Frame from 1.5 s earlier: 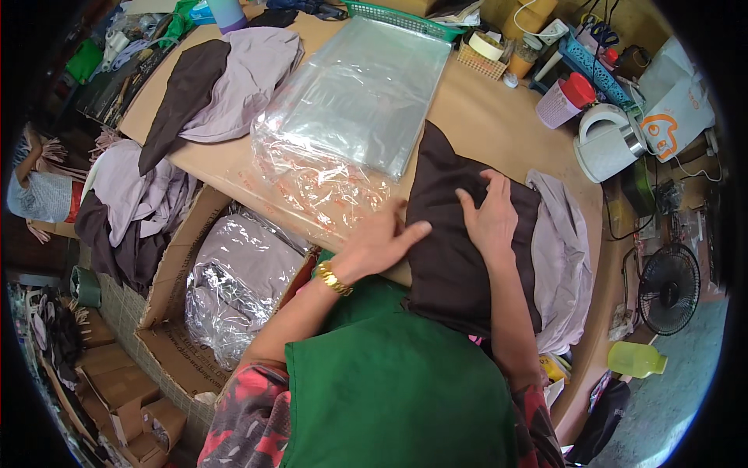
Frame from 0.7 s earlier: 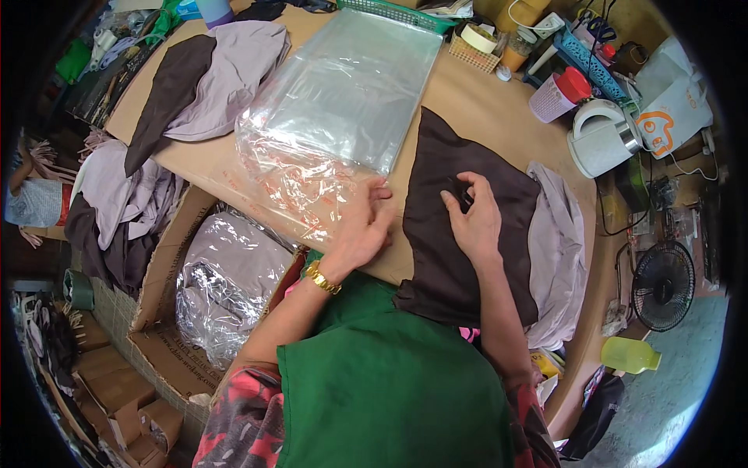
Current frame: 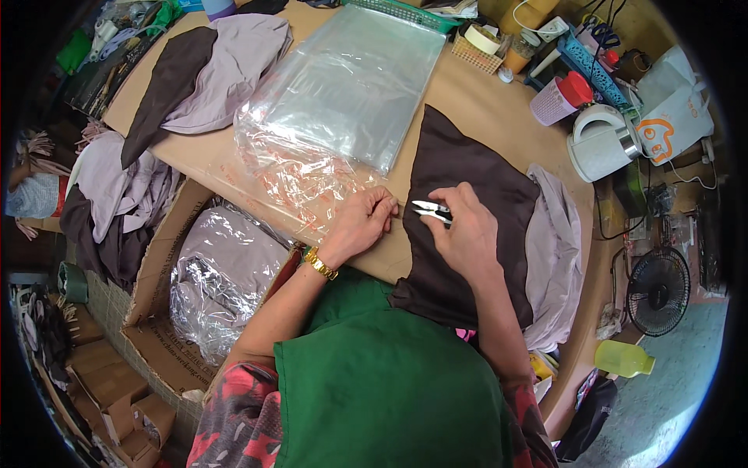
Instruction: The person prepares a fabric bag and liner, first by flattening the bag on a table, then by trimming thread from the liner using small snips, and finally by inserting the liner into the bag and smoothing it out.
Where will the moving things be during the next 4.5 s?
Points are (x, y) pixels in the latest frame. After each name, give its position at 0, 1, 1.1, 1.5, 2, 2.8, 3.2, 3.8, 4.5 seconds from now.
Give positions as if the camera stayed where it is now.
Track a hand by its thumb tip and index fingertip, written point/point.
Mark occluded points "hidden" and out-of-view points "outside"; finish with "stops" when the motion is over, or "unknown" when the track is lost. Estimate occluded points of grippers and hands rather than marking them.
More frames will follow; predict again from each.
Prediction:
dark brown and lilac fabric bag: (510, 234) (507, 233) (508, 235) (507, 234) (517, 227) (522, 229) stops
small black thread snips: (434, 211) (419, 205) (415, 206) (411, 216) (475, 175) (481, 174) (479, 179) (494, 179) (455, 178)
left hand: (393, 198)/(391, 214) (392, 194)/(393, 210) (391, 193)/(393, 210) (389, 191)/(393, 206) (397, 237)/(385, 235) (412, 166)/(408, 177) (427, 160)/(415, 156) (428, 169)/(423, 180) (412, 163)/(422, 174)
right hand: (431, 217)/(439, 199) (420, 213)/(431, 194) (418, 213)/(428, 193) (414, 226)/(422, 204) (470, 178)/(485, 171) (472, 170)/(487, 173) (474, 176)/(485, 174) (483, 169)/(491, 174) (454, 186)/(463, 170)

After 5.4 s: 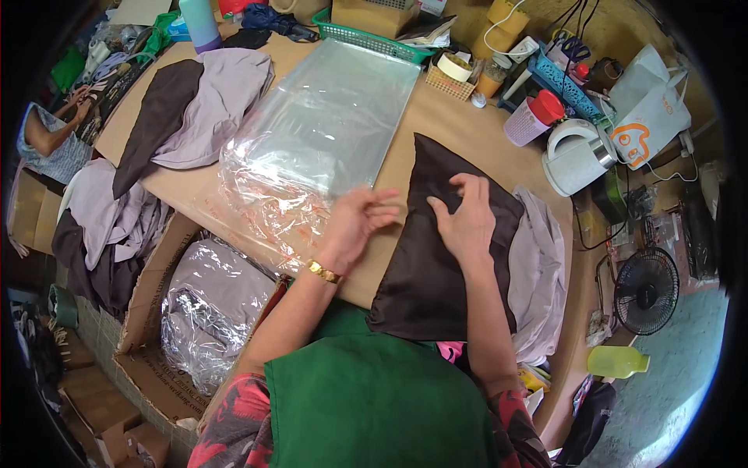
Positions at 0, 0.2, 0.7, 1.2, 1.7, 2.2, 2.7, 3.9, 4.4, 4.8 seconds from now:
dark brown and lilac fabric bag: (500, 250) (498, 249) (501, 247) (502, 242) (494, 246) (494, 246) (503, 242) (486, 234) stops
small black thread snips: (454, 200) (459, 198) (465, 192) (468, 187) (411, 240) (445, 221) (469, 207) (384, 269) (377, 258) (389, 263)
left hand: (365, 186)/(377, 192) (396, 186)/(388, 179) (337, 230)/(337, 227) (389, 244)/(379, 255) (376, 232)/(376, 249) (383, 227)/(385, 232) (343, 277)/(347, 252) (358, 262)/(355, 271) (363, 263)/(358, 271) (356, 258)/(353, 268)
right hand: (436, 203)/(457, 187) (453, 200)/(468, 190) (464, 195)/(474, 188) (462, 185)/(475, 185) (411, 248)/(420, 230) (423, 222)/(439, 209) (465, 203)/(471, 203) (383, 278)/(392, 262) (384, 267)/(395, 256) (392, 272)/(405, 260)

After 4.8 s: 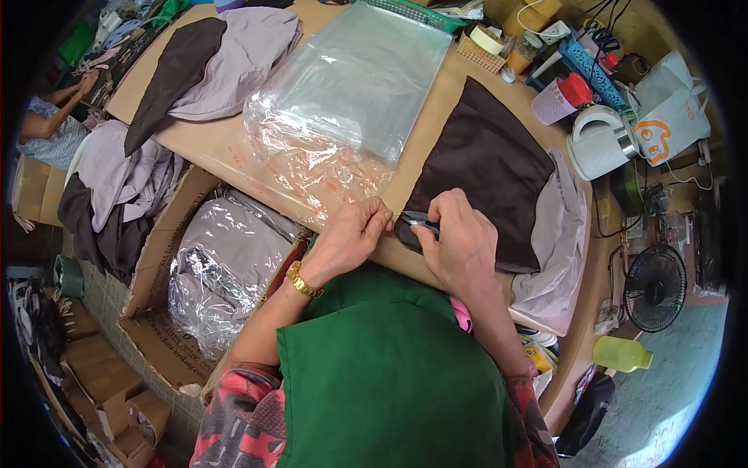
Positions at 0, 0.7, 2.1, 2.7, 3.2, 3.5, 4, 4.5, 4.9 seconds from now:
dark brown and lilac fabric bag: (517, 199) (522, 193) (539, 203) stops
small black thread snips: (421, 220) (476, 175) (478, 221) (489, 222) (476, 216) (495, 212) (480, 232) stops
left hand: (385, 214)/(381, 225) (421, 231)/(411, 235) (450, 218)/(448, 213) (420, 193)/(441, 205) (449, 232)/(440, 194) (444, 226)/(444, 220) (420, 198)/(432, 214) (434, 205)/(437, 221) (426, 198)/(435, 219)
right hand: (423, 230)/(439, 217) (475, 175)/(482, 171) (454, 212)/(462, 221) (468, 209)/(471, 206) (447, 211)/(457, 215) (461, 201)/(469, 206) (473, 237)/(492, 220) (464, 239)/(489, 227) (471, 239)/(499, 231)

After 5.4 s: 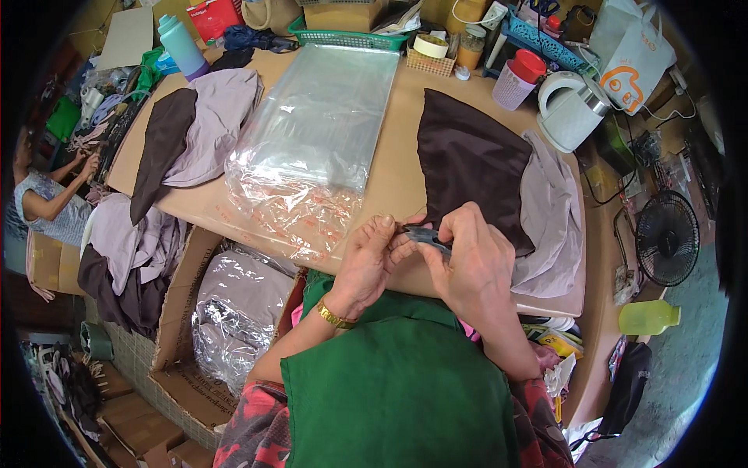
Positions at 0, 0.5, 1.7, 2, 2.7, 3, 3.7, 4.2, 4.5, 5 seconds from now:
dark brown and lilac fabric bag: (503, 190) (499, 188) (500, 191) (499, 190) (502, 190) (494, 195) (480, 198) stops
small black thread snips: (429, 238) (440, 234) (467, 240) (448, 239) (476, 241) (409, 226) (431, 233) (421, 240) (399, 244) (440, 216)
left hand: (387, 212)/(400, 231) (376, 219)/(393, 235) (424, 239)/(424, 231) (401, 223)/(405, 227) (412, 280)/(420, 271) (392, 255)/(396, 248) (317, 244)/(327, 256) (386, 251)/(384, 246) (393, 255)/(390, 247) (385, 251)/(387, 248)
right hand: (430, 247)/(446, 233) (430, 246)/(442, 220) (444, 234)/(444, 242) (430, 234)/(433, 242) (450, 232)/(454, 228) (400, 228)/(397, 220) (406, 230)/(413, 230) (395, 242)/(403, 232) (393, 245)/(393, 237) (417, 211)/(419, 228)

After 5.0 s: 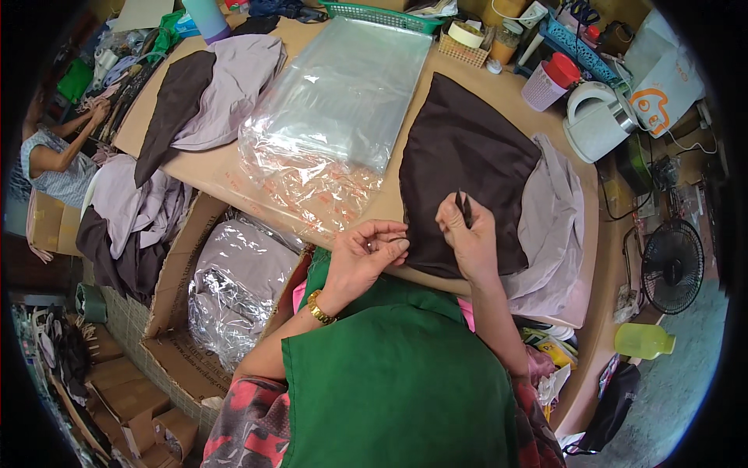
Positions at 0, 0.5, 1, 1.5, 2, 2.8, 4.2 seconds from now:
small black thread snips: (464, 209) (471, 222) (472, 222) (472, 238) (438, 259) (442, 260) (462, 234)
left hand: (402, 238)/(404, 235) (390, 241)/(393, 249) (391, 241)/(395, 250) (397, 241)/(407, 250) (404, 241)/(408, 254) (402, 242)/(405, 254) (408, 236)/(414, 229)
right hand: (441, 201)/(440, 219) (452, 212)/(461, 223) (454, 211)/(462, 223) (448, 240)/(460, 223) (435, 262)/(452, 253) (441, 265)/(460, 253) (440, 229)/(443, 221)

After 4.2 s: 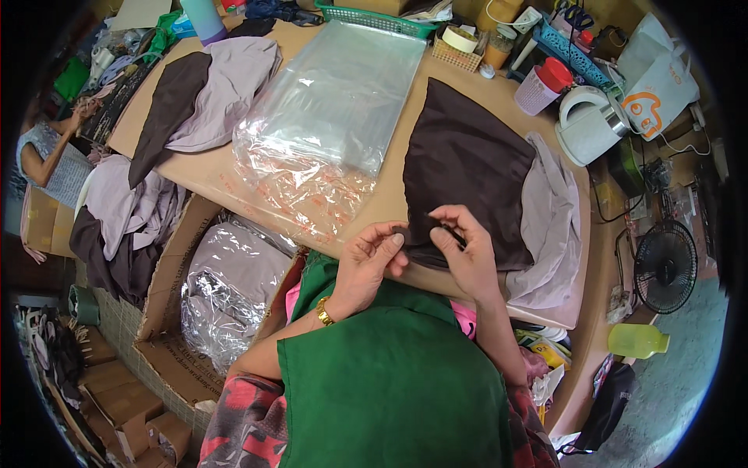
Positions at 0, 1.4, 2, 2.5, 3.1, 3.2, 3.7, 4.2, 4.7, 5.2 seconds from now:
dark brown and lilac fabric bag: (505, 195) (507, 197) (490, 203) (453, 198) (420, 107) (418, 148) (415, 178) (404, 180) (418, 178) (421, 172)
small black thread snips: (453, 235) (437, 243) (494, 105) stops
left hand: (400, 238)/(407, 231) (410, 250)/(412, 246) (359, 268)/(354, 245) (326, 247)/(332, 226) (439, 268)/(445, 224) (410, 265)/(418, 252) (413, 198)/(416, 176) (413, 323)/(443, 280) (412, 184)/(410, 167) (416, 164)/(411, 160)
right hand: (432, 230)/(435, 223) (418, 244)/(431, 239) (488, 114)/(490, 108) (510, 46)/(491, 26) (577, 177)/(574, 155) (544, 226)/(533, 205) (469, 266)/(477, 263) (474, 266)/(482, 250) (471, 271)/(481, 268) (464, 258)/(471, 263)

